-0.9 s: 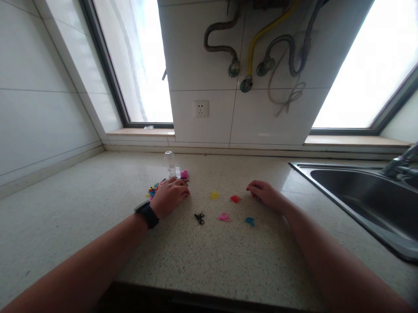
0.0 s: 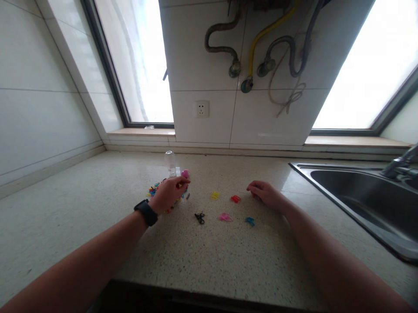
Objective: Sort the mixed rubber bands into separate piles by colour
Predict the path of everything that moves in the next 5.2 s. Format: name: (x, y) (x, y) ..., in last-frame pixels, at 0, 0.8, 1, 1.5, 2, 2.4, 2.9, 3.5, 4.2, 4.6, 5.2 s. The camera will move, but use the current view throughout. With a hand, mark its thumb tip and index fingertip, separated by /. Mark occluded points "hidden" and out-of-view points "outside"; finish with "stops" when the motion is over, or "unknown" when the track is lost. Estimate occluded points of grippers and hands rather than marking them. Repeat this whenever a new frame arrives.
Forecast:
red rubber band: (181, 184) (219, 200) (216, 200) (222, 206) (232, 209) (235, 199) hidden hidden hidden hidden hidden
black rubber band: (188, 197) (188, 197) (188, 197) (188, 197) (188, 197) (188, 197) (188, 197) (188, 197) (188, 197) (188, 197) (212, 194)
left hand: (188, 185)/(190, 182) (215, 194)/(219, 203) (216, 194)/(219, 204) (221, 206)/(220, 203) (233, 214)/(229, 209) (236, 198)/(237, 197) (236, 196)/(242, 196) outside/(280, 301) outside/(272, 296) outside/(272, 294) outside/(272, 295)
right hand: (249, 188)/(248, 192) (249, 189)/(247, 192) (249, 189)/(248, 192) (249, 189)/(247, 192) (248, 189)/(247, 193) (248, 189)/(247, 193) (248, 188)/(246, 192) (249, 188)/(248, 192) (210, 193)/(207, 193) (191, 193)/(190, 193) (215, 194)/(215, 195)

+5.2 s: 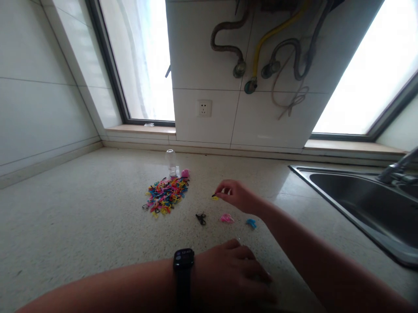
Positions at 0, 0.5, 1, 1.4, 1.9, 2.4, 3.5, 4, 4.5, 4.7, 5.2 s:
black rubber band: (214, 195) (235, 185) (236, 184) (230, 191) (203, 212) hidden hidden hidden hidden hidden hidden
left hand: outside/(276, 300) outside/(279, 303) outside/(279, 302) outside/(280, 302) outside/(271, 300) outside/(271, 300) (232, 224)/(237, 225) (178, 174)/(179, 173) (173, 181)/(173, 177) stops
right hand: (218, 195)/(217, 196) (234, 190)/(235, 192) (238, 190)/(236, 193) (230, 195)/(232, 196) (209, 214)/(210, 215) (210, 219)/(210, 220) (242, 185)/(241, 188) stops

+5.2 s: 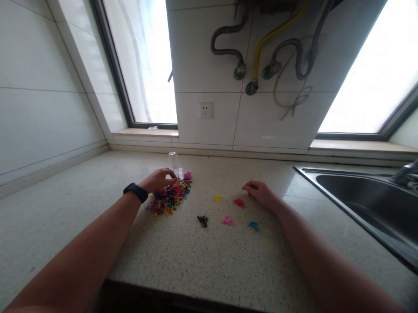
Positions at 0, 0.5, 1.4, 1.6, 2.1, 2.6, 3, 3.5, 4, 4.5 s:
yellow rubber band: hidden (190, 172) (224, 182) (220, 190) (216, 196) hidden hidden hidden hidden hidden
left hand: (176, 179)/(176, 176) (190, 170)/(189, 173) (220, 178)/(220, 187) (219, 189)/(216, 192) (213, 195)/(216, 195) (213, 196)/(219, 191) (242, 267)/(249, 265) outside outside outside
right hand: (244, 187)/(243, 190) (244, 188)/(243, 192) (243, 188)/(242, 191) (243, 188)/(242, 192) (241, 189)/(240, 193) (241, 189)/(241, 193) (242, 189)/(241, 193) (238, 191)/(237, 192) (189, 198)/(186, 196) (177, 195)/(178, 196)

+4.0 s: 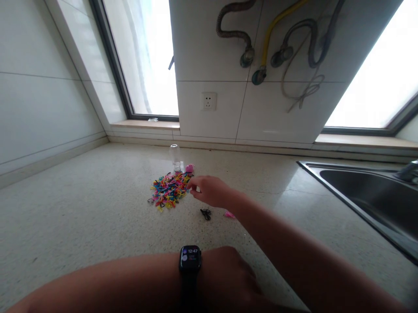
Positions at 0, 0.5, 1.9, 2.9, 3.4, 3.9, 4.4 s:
blue rubber band: hidden hidden (252, 196) (262, 216) (261, 219) hidden hidden
left hand: outside/(266, 312) outside outside/(257, 312) outside outside outside/(255, 311) (253, 295)/(260, 292)
right hand: (193, 191)/(189, 190) (180, 188)/(181, 189) (253, 196)/(252, 193) (266, 216)/(263, 214) (267, 223)/(264, 217) (250, 198)/(255, 201) (251, 184)/(254, 193)

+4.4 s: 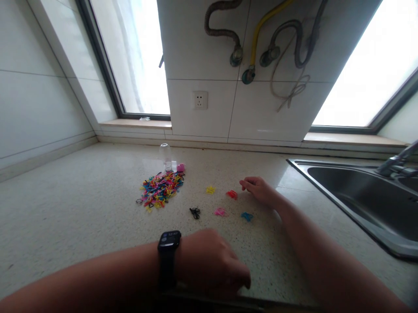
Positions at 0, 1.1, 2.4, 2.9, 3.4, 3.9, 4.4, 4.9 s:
left hand: (237, 290)/(243, 287) (162, 183)/(160, 182) (173, 174)/(170, 174) (172, 176)/(172, 173) (172, 176)/(171, 175) (172, 175)/(169, 176) (170, 174)/(169, 177) (171, 173)/(172, 173)

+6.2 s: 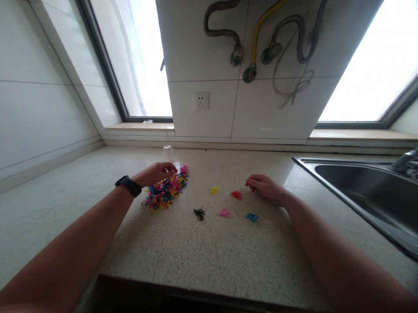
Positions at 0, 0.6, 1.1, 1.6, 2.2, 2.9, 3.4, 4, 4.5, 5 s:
pink rubber band: hidden hidden (184, 171) (217, 182) (228, 211) hidden hidden hidden hidden hidden
blue rubber band: hidden hidden hidden hidden hidden hidden hidden hidden (185, 185) (242, 184)
left hand: (175, 174)/(175, 173) (174, 172)/(174, 176) (182, 172)/(184, 171) (215, 181)/(212, 183) (229, 213)/(228, 211) (244, 251)/(246, 244) outside outside/(267, 311) outside/(267, 311) outside
right hand: (246, 180)/(246, 187) (246, 180)/(246, 187) (246, 181)/(246, 187) (246, 181)/(246, 187) (245, 181)/(245, 187) (245, 181)/(245, 187) (242, 183)/(243, 188) (186, 193)/(187, 191) (189, 190)/(189, 190) (242, 185)/(241, 190)

